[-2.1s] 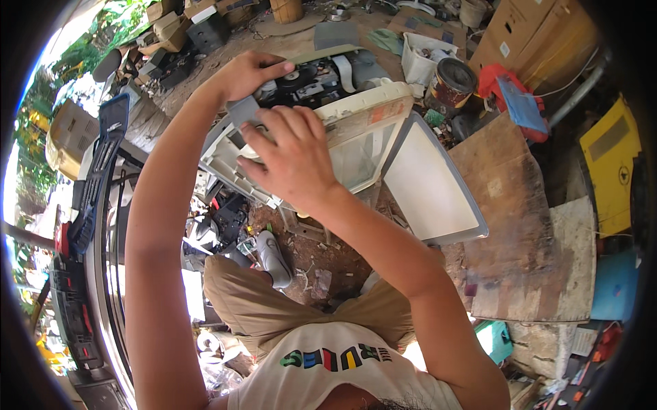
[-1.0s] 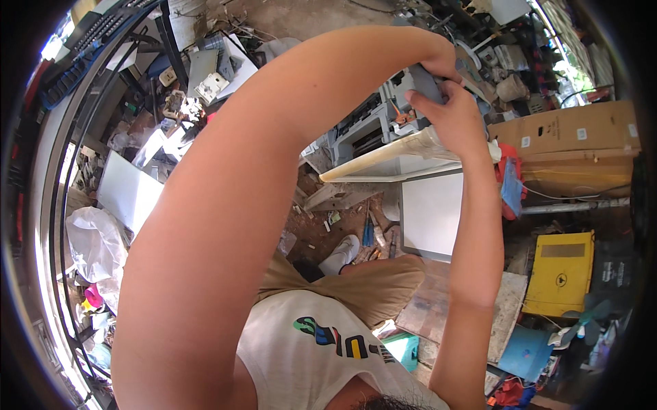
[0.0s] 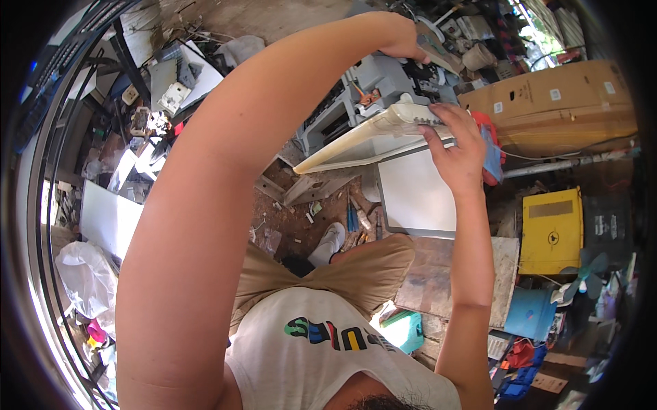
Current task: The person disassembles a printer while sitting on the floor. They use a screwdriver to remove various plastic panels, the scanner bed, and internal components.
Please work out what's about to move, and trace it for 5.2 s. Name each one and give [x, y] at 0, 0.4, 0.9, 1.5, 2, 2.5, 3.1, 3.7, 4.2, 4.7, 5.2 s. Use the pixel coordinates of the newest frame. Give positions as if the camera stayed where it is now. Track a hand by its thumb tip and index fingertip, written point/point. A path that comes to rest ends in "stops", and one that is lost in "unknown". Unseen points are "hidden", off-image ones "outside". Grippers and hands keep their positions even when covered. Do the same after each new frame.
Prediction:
beige and gray printer with scanner and hinged lid: [380, 128] [376, 124] [392, 107] [377, 118] [382, 135] [281, 65] [331, 100] [382, 116] [382, 120] [389, 116] [387, 116]
dark hammer with black and green grip: hidden hidden hidden hidden hidden [347, 283] [341, 282] [565, 222] [479, 136] [496, 150] [557, 95]
left hand: [429, 62]/[398, 45] [420, 61]/[392, 42] [417, 64]/[390, 44] [405, 51]/[384, 31] [381, 34]/[367, 14] outside [369, 7]/outside [406, 51]/[373, 30] [412, 45]/[393, 37] [411, 43]/[402, 42] [407, 40]/[400, 38]
right hand: [423, 128]/[433, 103] [429, 129]/[449, 95] [383, 152]/[411, 114] [423, 131]/[442, 114] [451, 138]/[464, 117] [356, 284]/[360, 287] [336, 290]/[337, 292] [540, 236]/[545, 222] [495, 164]/[486, 156] [564, 118]/[558, 118] [556, 116]/[548, 113]

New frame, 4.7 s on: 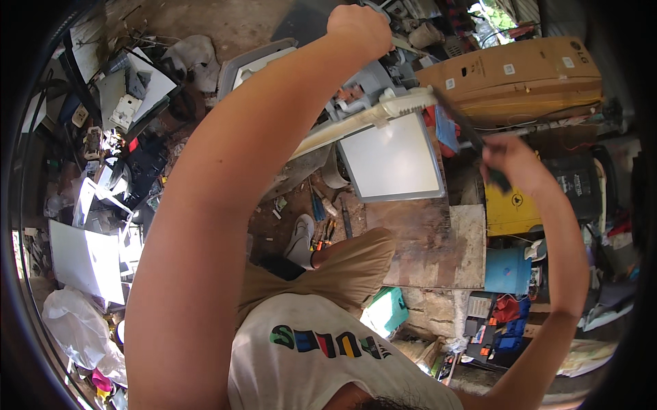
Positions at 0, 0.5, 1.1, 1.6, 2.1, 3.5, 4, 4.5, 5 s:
beige and gray printer with scanner and hinged lid: [359, 108] [358, 108] [358, 105] [359, 111] [367, 119] [342, 114] [342, 115] [354, 117] [351, 95]
dark hammer with black and green grip: [469, 135] [527, 86] [502, 118] [463, 122] [455, 117] [442, 108] [441, 209] [439, 170] [448, 118]
left hand: [381, 36]/[370, 34] [378, 33]/[369, 31] [378, 31]/[371, 30] [381, 35]/[371, 33] [390, 47]/[380, 44] [385, 35]/[362, 21] [361, 13]/[345, 5] [290, 142]/[280, 126] [289, 75]/[276, 69]
right hand: [531, 104]/[525, 103] [524, 103]/[515, 99] [517, 123]/[515, 114] [498, 115]/[496, 122] [444, 105]/[438, 122] [435, 99]/[425, 109] [418, 198]/[426, 196] [414, 178]/[410, 181] [436, 125]/[437, 124]

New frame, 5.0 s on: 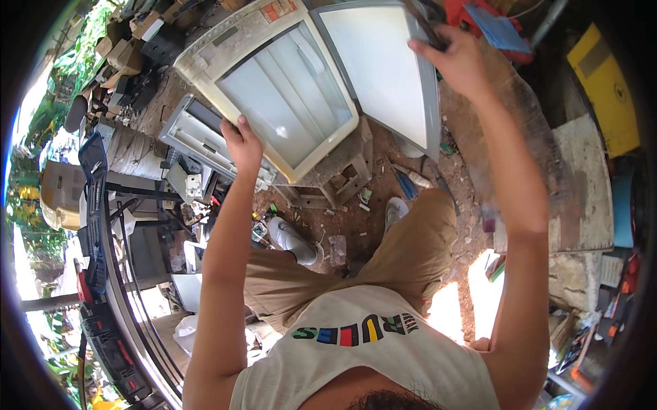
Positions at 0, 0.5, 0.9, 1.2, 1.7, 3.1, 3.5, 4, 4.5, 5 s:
beige and gray printer with scanner and hinged lid: [282, 97] [303, 121] [311, 123] [298, 130] [292, 131] [300, 117] stops
blue-handled screwdriver: hidden hidden hidden hidden hidden hidden hidden [157, 162] [332, 62] hidden
left hand: [241, 116]/[235, 115] [239, 109]/[245, 116] [259, 117]/[244, 120] [257, 135]/[247, 138] [252, 137]/[241, 141] [361, 170]/[359, 136] [105, 241]/[93, 230] [182, 189]/[179, 170] [406, 174]/[381, 130] [400, 169]/[385, 126]
right hand: [410, 44]/[423, 39] outside outside outside outside/[352, 0] [481, 120]/[487, 102] [333, 170]/[332, 139] [218, 155]/[221, 148] [353, 69]/[353, 59] [353, 87]/[348, 86]

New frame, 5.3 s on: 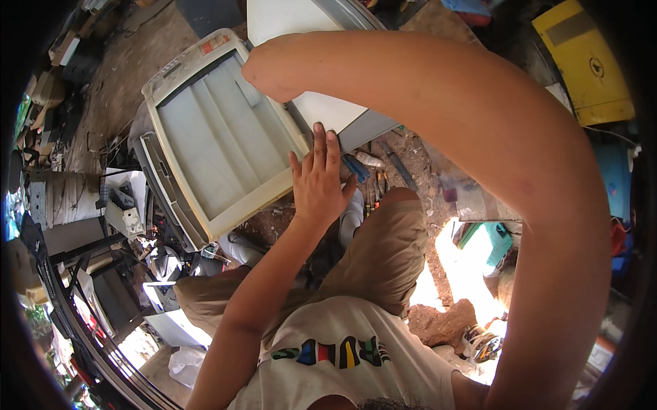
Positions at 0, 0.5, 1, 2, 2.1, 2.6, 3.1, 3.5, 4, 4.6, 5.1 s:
left hand: [350, 177]/[324, 128] [349, 179]/[327, 131] [349, 180]/[329, 131] [349, 180]/[328, 131] [345, 182]/[319, 134] [296, 187]/[275, 145] [261, 194]/[229, 156] [230, 183]/[183, 161] [228, 181]/[188, 156] [229, 181]/[189, 156] unknown
right hand: [290, 79]/[285, 80] [291, 80]/[286, 80] [296, 85]/[286, 82] [300, 87]/[289, 87] [299, 92]/[289, 91] [282, 100]/[279, 96] [281, 92]/[301, 81] [311, 79]/[305, 72] [299, 76]/[305, 66] [306, 83]/[304, 78] [286, 80]/[296, 67]

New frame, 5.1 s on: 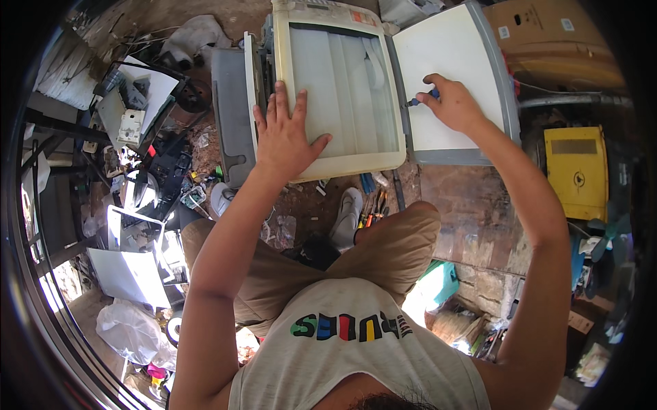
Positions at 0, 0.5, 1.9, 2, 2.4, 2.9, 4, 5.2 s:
right hand: [424, 92]/[429, 88] [433, 98]/[422, 82] [407, 98]/[394, 76] [410, 97]/[397, 76] [415, 102]/[410, 94] [421, 92]/[413, 83] [411, 31]/[403, 29] [408, 39]/[399, 33]

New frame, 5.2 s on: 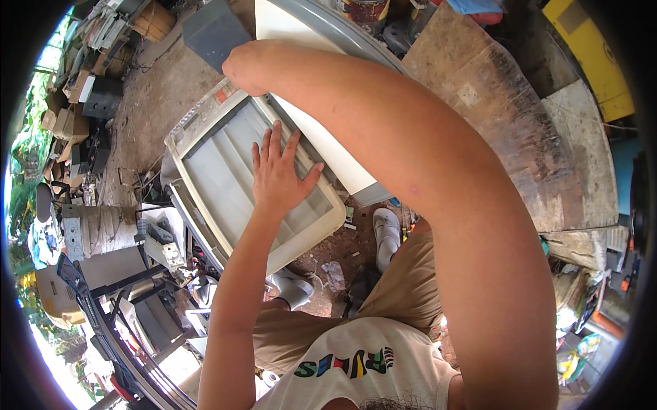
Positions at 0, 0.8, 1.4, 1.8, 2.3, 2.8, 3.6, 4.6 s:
right hand: [260, 81]/[252, 82] [249, 93]/[241, 88] [244, 96]/[238, 93] [249, 83]/[250, 81] [246, 87]/[237, 85] [249, 82]/[231, 79] [232, 88]/[231, 74] [240, 89]/[216, 84]

